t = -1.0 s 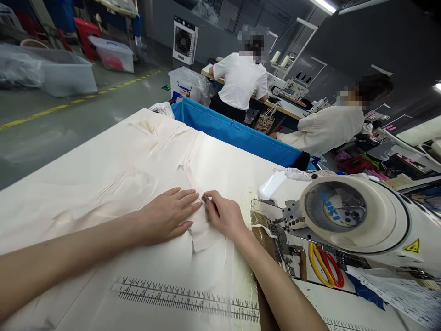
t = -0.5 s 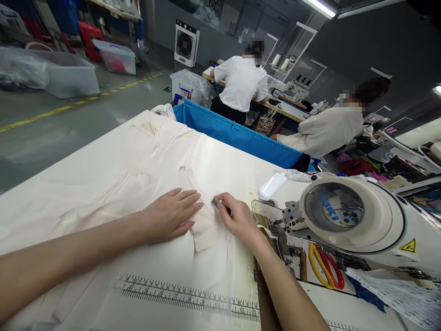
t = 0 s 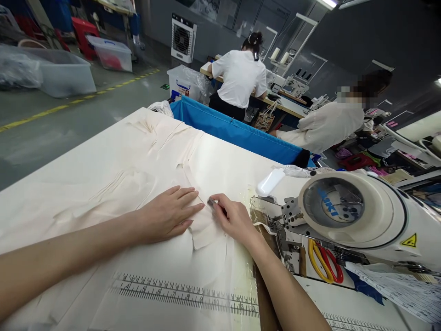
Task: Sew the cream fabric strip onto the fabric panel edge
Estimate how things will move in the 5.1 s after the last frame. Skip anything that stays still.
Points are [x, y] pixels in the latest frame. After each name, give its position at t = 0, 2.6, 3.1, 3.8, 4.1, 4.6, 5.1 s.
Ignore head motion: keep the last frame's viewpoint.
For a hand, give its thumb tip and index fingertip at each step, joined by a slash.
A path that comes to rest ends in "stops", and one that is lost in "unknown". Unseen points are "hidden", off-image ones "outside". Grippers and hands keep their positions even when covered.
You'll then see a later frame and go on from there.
small metal thread snips: [211, 203] hidden [216, 209] [211, 205] [211, 205] [218, 208] [219, 210]

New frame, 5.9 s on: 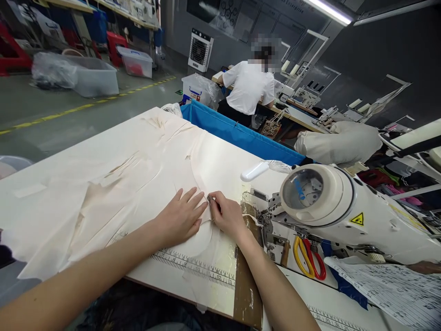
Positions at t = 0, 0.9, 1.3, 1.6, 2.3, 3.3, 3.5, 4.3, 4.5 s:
small metal thread snips: [209, 198] [216, 203] [214, 205] [219, 213] [220, 211] [222, 210] [220, 210] hidden hidden
cream fabric panel: [124, 184] [124, 184] [124, 184] [124, 184] [124, 184] [124, 184] [124, 184] [141, 173] [138, 182]
cream fabric strip: [196, 179] [196, 179] [196, 179] [196, 179] [196, 179] [196, 179] [196, 179] [215, 198] [224, 193]
left hand: [200, 218]/[207, 204] [200, 219]/[210, 209] [200, 220]/[210, 209] [206, 222]/[211, 209] [210, 228]/[216, 216] [208, 227]/[216, 217] [208, 228]/[217, 218] [214, 197]/[207, 201] [221, 193]/[218, 195]
right hand: [213, 201]/[208, 198] [219, 204]/[215, 203] [218, 207]/[213, 205] [222, 214]/[218, 213] [225, 213]/[220, 210] [226, 213]/[221, 211] [224, 212]/[219, 209] [326, 250]/[317, 247] [321, 241]/[314, 243]

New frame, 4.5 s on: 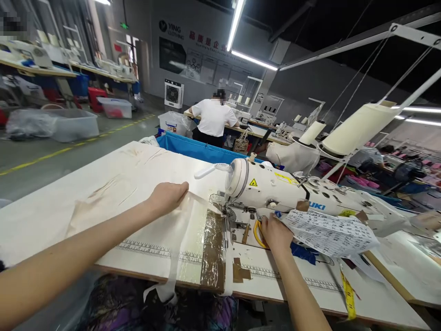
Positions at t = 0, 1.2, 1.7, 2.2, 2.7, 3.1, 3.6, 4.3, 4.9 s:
cream fabric panel: [118, 193] [120, 200] [119, 201] [112, 197] [112, 199] [107, 199] [110, 197] [109, 195] [112, 198]
cream fabric strip: [195, 198] [189, 224] [189, 226] [187, 216] [189, 205] [187, 221] [180, 220] [169, 223] [175, 204]
left hand: [184, 191]/[183, 195] [188, 214]/[187, 223] [187, 214]/[186, 224] [183, 208]/[180, 216] [175, 202]/[176, 203] [173, 215]/[173, 221] [160, 215]/[155, 219] [151, 220]/[150, 218] [147, 185]/[146, 185]
right hand: [268, 217]/[266, 221] [192, 217]/[189, 222] [193, 218]/[188, 222] [195, 210]/[193, 215] [256, 220]/[254, 218] [235, 220]/[227, 220] [252, 212]/[245, 212] [182, 191]/[177, 196] [185, 213]/[184, 209]

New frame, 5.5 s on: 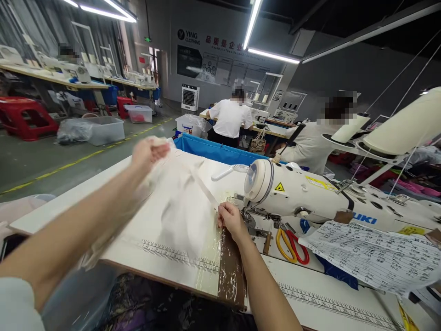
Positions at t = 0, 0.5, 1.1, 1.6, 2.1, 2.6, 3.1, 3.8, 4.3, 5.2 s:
cream fabric panel: [138, 195] [126, 206] [130, 192] stops
cream fabric strip: [209, 195] [216, 198] [210, 198] [206, 202] [206, 200] [207, 201] [204, 199] [205, 199] [206, 201] [208, 204]
left hand: [160, 142]/[166, 144] [166, 169]/[161, 170] [221, 198]/[211, 205] [209, 196]/[210, 200] [210, 201]/[213, 194] [209, 202]/[211, 186] [207, 199]/[207, 184] [207, 200]/[208, 185] [208, 204]/[210, 190] [209, 209]/[211, 192]
right hand: [216, 202]/[216, 212] [221, 200]/[219, 206] [211, 211]/[208, 214] [210, 206]/[210, 202] [210, 203]/[210, 210] [214, 204]/[213, 210] [214, 208]/[209, 210] [211, 210]/[208, 214] [213, 208]/[212, 215] [217, 204]/[216, 212]

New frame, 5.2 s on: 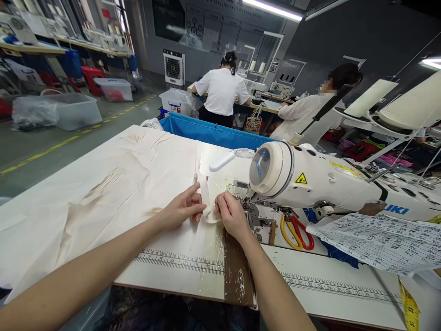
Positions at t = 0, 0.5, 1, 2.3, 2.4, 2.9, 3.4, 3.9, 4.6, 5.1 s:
cream fabric strip: [206, 199] [209, 201] [207, 202] [212, 209] [213, 208] [208, 204] [209, 216] stops
left hand: [208, 205]/[208, 182] [210, 211]/[212, 187] [209, 205]/[210, 186] [210, 221]/[211, 194] [210, 222]/[213, 195] [211, 208]/[217, 201] [209, 202]/[214, 189] [209, 207]/[214, 187] [207, 205]/[212, 184] [207, 203]/[211, 184]
right hand: [217, 197]/[216, 206] [214, 198]/[212, 202] [215, 198]/[213, 205] [217, 198]/[218, 206] [221, 195]/[218, 203] [212, 207]/[221, 217] [218, 198]/[221, 212] [222, 195]/[222, 207] [215, 198]/[215, 210] [215, 200]/[213, 211]

